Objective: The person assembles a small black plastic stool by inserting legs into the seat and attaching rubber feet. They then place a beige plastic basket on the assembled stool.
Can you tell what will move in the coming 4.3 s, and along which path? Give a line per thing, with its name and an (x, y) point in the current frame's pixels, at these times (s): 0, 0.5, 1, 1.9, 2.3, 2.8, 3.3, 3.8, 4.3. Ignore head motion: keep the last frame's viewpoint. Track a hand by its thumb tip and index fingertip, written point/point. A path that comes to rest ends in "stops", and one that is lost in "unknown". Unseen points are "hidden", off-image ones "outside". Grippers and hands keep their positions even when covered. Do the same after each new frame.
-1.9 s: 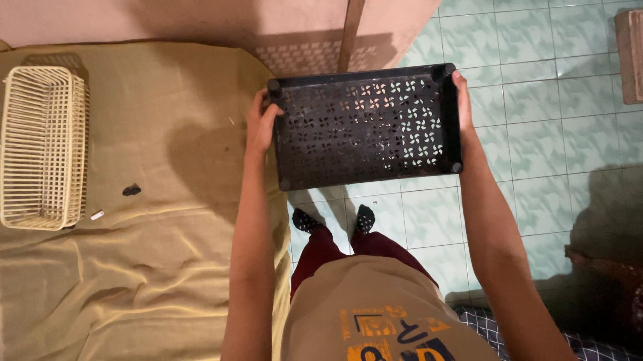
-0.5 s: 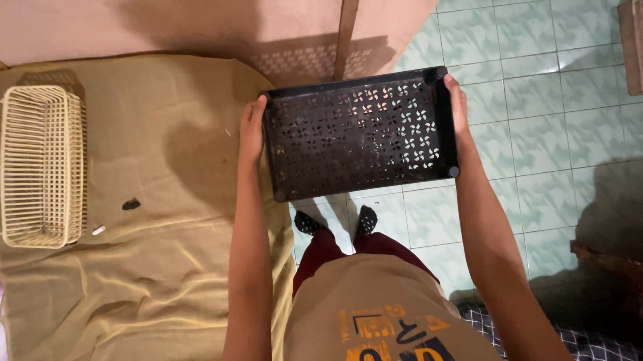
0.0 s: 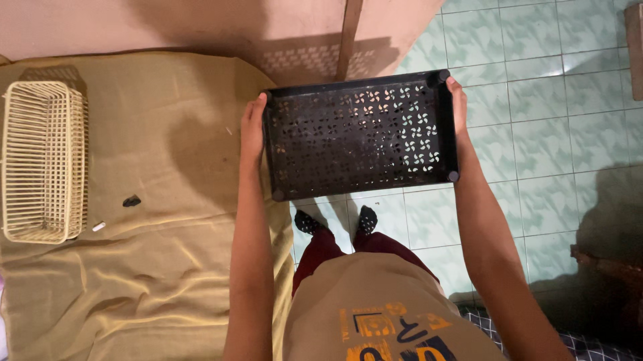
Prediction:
black plastic tiered rack: (360, 135) (357, 138) (356, 134) (358, 157) (316, 166) (325, 158) (326, 158) (325, 161) (329, 156)
left hand: (261, 96)/(270, 102) (258, 99)/(267, 109) (257, 98)/(262, 98) (362, 101)/(352, 79) (412, 99)/(385, 105) (417, 102)/(398, 111) (414, 107)/(408, 105) (417, 104)/(411, 107) (427, 94)/(416, 97)
right hand: (453, 78)/(436, 87) (450, 81)/(432, 88) (441, 70)/(428, 89) (440, 97)/(424, 101) (380, 128)/(375, 111) (379, 127)/(376, 116) (384, 120)/(381, 114) (378, 136)/(375, 120) (379, 136)/(378, 110)

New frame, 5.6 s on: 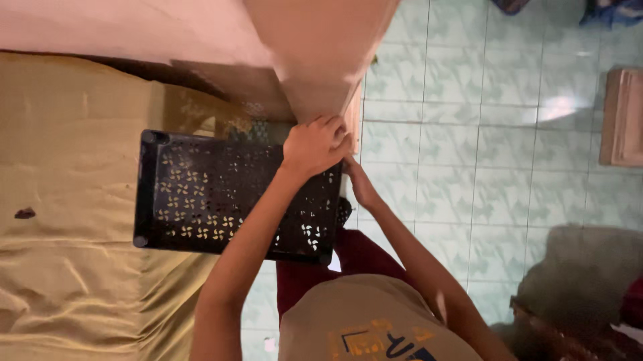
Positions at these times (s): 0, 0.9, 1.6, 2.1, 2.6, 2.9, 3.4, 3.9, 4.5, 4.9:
black plastic tiered rack: (239, 197) (266, 173) (269, 165) (263, 158) (295, 168) stops
small black plastic hook: (25, 214) (25, 214) (25, 214) (25, 214) (25, 214) (25, 214) (25, 214) (2, 226) (43, 243) (203, 243)
small black plastic hook: hidden hidden hidden hidden hidden hidden outside outside (26, 278) (144, 259)
small white plastic piece: (13, 224) (13, 224) (13, 224) (13, 224) (13, 224) (13, 224) (13, 224) (13, 224) (18, 252) (158, 248)
left hand: (351, 131)/(341, 124) (178, 205)/(179, 185) (179, 204)/(178, 184) (178, 196)/(184, 178) (121, 226)/(105, 216) (75, 241)/(54, 234) outside outside (14, 271)/(7, 264) (161, 249)/(162, 246)
right hand: (348, 160)/(339, 148) (355, 188)/(363, 161) (360, 183)/(365, 154) (370, 156)/(375, 145) (194, 244)/(183, 244) (99, 240)/(88, 237) (6, 235)/outside (1, 235)/outside (15, 256)/(21, 247) (174, 251)/(178, 247)

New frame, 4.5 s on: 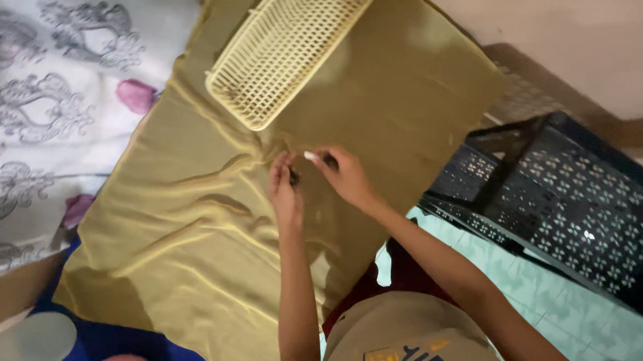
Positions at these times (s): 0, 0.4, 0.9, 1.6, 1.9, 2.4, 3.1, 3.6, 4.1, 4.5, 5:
small black plastic hook: (330, 160) (480, 271) (624, 322) (623, 313) (626, 315) outside (621, 336) (627, 325) (614, 315) (617, 321) (614, 327)
small black plastic hook: (293, 178) (471, 271) outside outside outside outside (611, 350) (603, 337) (606, 331) (608, 334) hidden
small white plastic piece: (309, 155) (479, 265) outside outside outside outside stops
left hand: (293, 168)/(289, 156) (498, 277)/(496, 272) outside (627, 193)/(632, 193) (635, 197)/outside outside outside (641, 351)/(642, 333) outside/(642, 333) outside outside
right hand: (317, 162)/(319, 155) (490, 280)/(485, 273) outside outside outside outside outside outside outside outside outside

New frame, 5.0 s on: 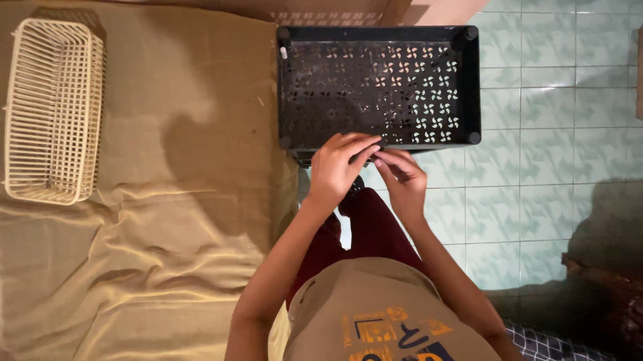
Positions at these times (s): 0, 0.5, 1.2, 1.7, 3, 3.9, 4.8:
small black plastic hook: hidden hidden hidden hidden (363, 166) (373, 146) hidden
left hand: (376, 149)/(376, 137) (373, 150)/(374, 141) (367, 151)/(367, 144) (364, 153)/(369, 150) (361, 152)/(362, 119) (373, 139)/(376, 125) (372, 140)/(375, 129)
right hand: (377, 165)/(376, 154) (373, 162)/(374, 153) (369, 162)/(369, 154) (368, 164)/(368, 155) (380, 174)/(379, 167) (379, 150)/(377, 143) (371, 152)/(373, 144)

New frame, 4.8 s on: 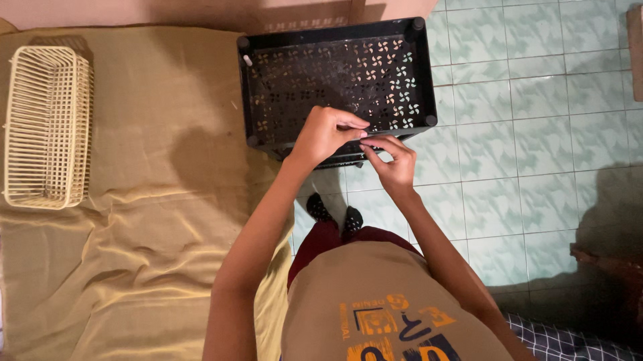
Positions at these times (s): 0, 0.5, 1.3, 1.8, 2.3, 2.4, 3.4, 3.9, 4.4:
black plastic tiered rack: (337, 84) (337, 84) (337, 81) (338, 85) (335, 90) (333, 91) (276, 87) stops
beige plastic basket: (48, 126) (48, 126) (48, 126) (48, 126) (48, 126) (48, 126) (48, 126) outside outside
left hand: (363, 134)/(365, 123) (362, 134)/(364, 124) (325, 139)/(326, 129) (323, 143)/(325, 136) (324, 147)/(324, 140) (323, 149)/(324, 140) (73, 255)/(58, 260) (43, 261)/(30, 265) (45, 261)/(25, 259)
right hand: (364, 147)/(365, 139) (362, 146)/(363, 139) (362, 137)/(363, 128) (365, 141)/(365, 134) (362, 144)/(363, 136) (361, 147)/(360, 137) (89, 155)/(80, 147) (30, 118)/(35, 106) (53, 87)/(59, 77)

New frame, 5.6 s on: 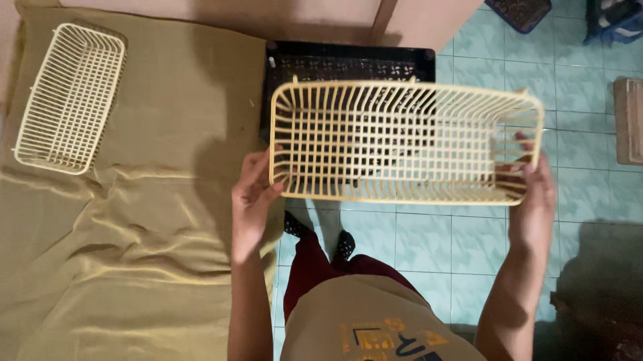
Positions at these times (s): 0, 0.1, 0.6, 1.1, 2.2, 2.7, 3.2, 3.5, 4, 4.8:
beige plastic basket: (402, 143) (392, 158) (353, 203) (359, 174) (360, 200) (355, 197) (355, 198) (356, 197) (353, 197) (255, 207)
left hand: (282, 185)/(273, 149) (281, 198)/(275, 164) (278, 228)/(275, 208) (281, 199)/(277, 178) (298, 223)/(296, 204) (298, 216)/(296, 200) (300, 216)/(298, 197) (304, 217)/(297, 195) (315, 219)/(311, 205) (117, 224)/(97, 218)
right hand: (529, 164)/(518, 139) (510, 181)/(503, 156) (428, 213)/(430, 194) (435, 188)/(438, 168) (422, 211)/(426, 197) (415, 204)/(414, 191) (413, 204)/(411, 192) (410, 205)/(411, 193) (401, 211)/(407, 198) (153, 182)/(149, 178)

